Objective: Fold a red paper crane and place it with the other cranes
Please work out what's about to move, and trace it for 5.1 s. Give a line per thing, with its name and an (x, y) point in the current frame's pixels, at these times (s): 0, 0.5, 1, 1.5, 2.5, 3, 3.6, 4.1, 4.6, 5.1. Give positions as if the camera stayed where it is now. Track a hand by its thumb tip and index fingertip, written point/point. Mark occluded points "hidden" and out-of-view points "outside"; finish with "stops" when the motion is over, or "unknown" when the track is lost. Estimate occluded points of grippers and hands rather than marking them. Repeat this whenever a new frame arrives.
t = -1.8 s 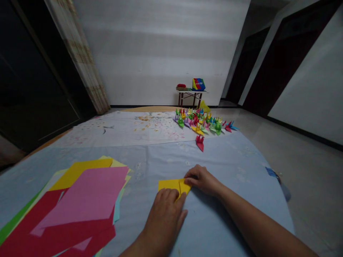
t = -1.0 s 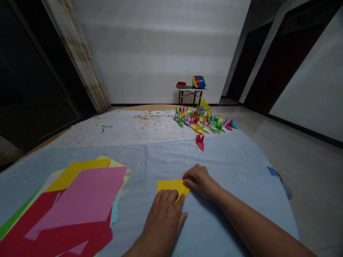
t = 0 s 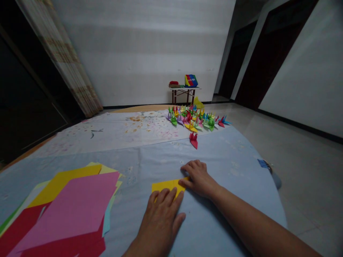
folded yellow origami paper: (169, 188) (170, 187) (170, 187) (170, 188) (170, 188) (170, 187) (172, 188) (163, 175) (176, 188) (176, 190)
left hand: (182, 215)/(184, 195) (182, 216)/(184, 196) (182, 214)/(185, 195) (183, 215)/(185, 195) (185, 222)/(180, 200) (183, 209)/(182, 206) (179, 205)/(180, 198) (164, 180)/(164, 181) (169, 187)/(165, 192) (166, 196)/(171, 190)
right hand: (181, 182)/(181, 171) (181, 186)/(183, 168) (191, 177)/(191, 164) (183, 187)/(184, 169) (184, 188)/(185, 169) (192, 171)/(190, 166) (184, 186)/(184, 179) (183, 179)/(179, 164) (182, 178)/(179, 170) (182, 182)/(178, 173)

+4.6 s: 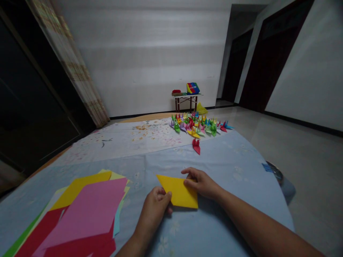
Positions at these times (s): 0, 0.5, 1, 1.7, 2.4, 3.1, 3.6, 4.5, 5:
left hand: (172, 191)/(169, 196) (170, 199)/(175, 194) (170, 199)/(174, 194) (171, 203)/(177, 194) (171, 209)/(179, 198) (177, 200)/(179, 202) (175, 198)/(179, 189) stops
right hand: (185, 182)/(182, 174) (185, 186)/(181, 178) (194, 211)/(185, 201) (182, 185)/(183, 185) (183, 188)/(182, 184) (181, 187)/(181, 185) (182, 187)/(182, 184) (192, 180)/(191, 169) (181, 193)/(183, 171)

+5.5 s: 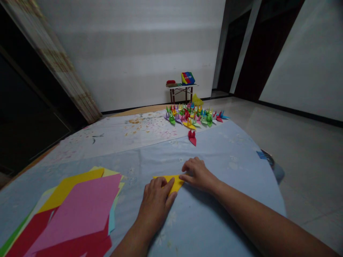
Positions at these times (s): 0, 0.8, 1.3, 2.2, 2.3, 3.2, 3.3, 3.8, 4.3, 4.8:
folded yellow origami paper: (173, 183) (170, 183) (171, 183) (170, 182) (167, 175) (164, 179) (163, 180) (163, 181) (166, 181) (166, 181)
left hand: (174, 193)/(175, 179) (178, 218)/(174, 197) (175, 200)/(171, 195) (167, 190)/(165, 181) (163, 184)/(158, 177) (158, 181)/(156, 172) (158, 180)/(156, 172) (161, 180)/(161, 173) stops
right hand: (183, 177)/(184, 171) (182, 181)/(184, 177) (187, 174)/(189, 173) (181, 181)/(182, 179) (179, 178)/(182, 177) (165, 178)/(171, 176) (165, 178)/(168, 176) (168, 187)/(168, 184) (169, 186)/(169, 184) (169, 179)/(168, 180)

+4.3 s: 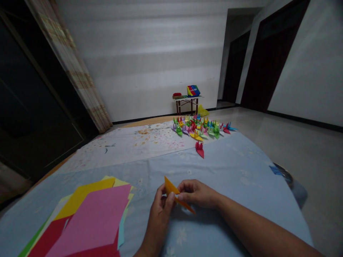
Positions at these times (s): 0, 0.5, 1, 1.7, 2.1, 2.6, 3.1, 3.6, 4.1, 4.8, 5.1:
folded yellow origami paper: (176, 193) (176, 193) (175, 192) (183, 198) (186, 198) (182, 207) (180, 207) (180, 207) (182, 200) stops
left hand: (173, 193)/(171, 185) (172, 192)/(171, 185) (175, 195)/(172, 186) (179, 203)/(173, 185) (179, 206)/(177, 186) (176, 193)/(175, 194) (176, 195)/(169, 188) (175, 195)/(170, 187) (185, 213)/(184, 195) stops
right hand: (180, 199)/(178, 197) (179, 192)/(178, 192) (181, 196)/(173, 188) (186, 191)/(178, 189) (184, 189)/(180, 186) (182, 198)/(179, 192) (183, 192)/(180, 188) (183, 195)/(183, 198) (187, 190)/(186, 192) (193, 196)/(192, 197) (196, 188)/(192, 190)

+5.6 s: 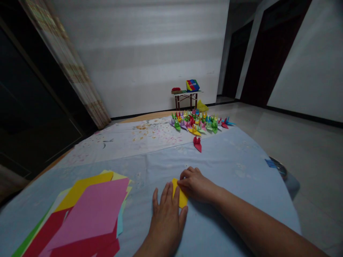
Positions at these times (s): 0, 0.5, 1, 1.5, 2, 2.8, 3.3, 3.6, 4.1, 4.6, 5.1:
left hand: (185, 207)/(181, 189) (187, 212)/(179, 197) (185, 212)/(180, 192) (185, 213)/(181, 194) (186, 217)/(183, 194) unknown
right hand: (181, 187)/(180, 189) (180, 185)/(176, 182) (180, 188)/(175, 176) (182, 182)/(179, 170) (186, 190)/(181, 176) (192, 196)/(185, 183) (190, 188)/(180, 180) (197, 189)/(182, 183) (193, 191)/(184, 186) (193, 192)/(183, 184) (182, 202)/(172, 186)

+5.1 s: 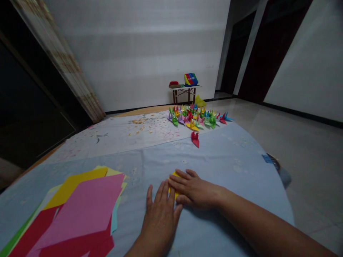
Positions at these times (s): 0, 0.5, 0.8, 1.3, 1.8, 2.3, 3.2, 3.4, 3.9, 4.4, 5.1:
left hand: (179, 206)/(177, 189) (183, 217)/(181, 192) (183, 215)/(181, 193) (184, 210)/(183, 193) (182, 206)/(181, 192) (182, 206)/(182, 192) (183, 208)/(182, 204) (183, 209)/(181, 203) (186, 214)/(183, 198) stops
right hand: (179, 199)/(169, 182) (182, 190)/(173, 175) (187, 181)/(179, 172) (192, 184)/(187, 181) (191, 180)/(185, 180) (189, 182)/(183, 181) (180, 180)/(181, 179) stops

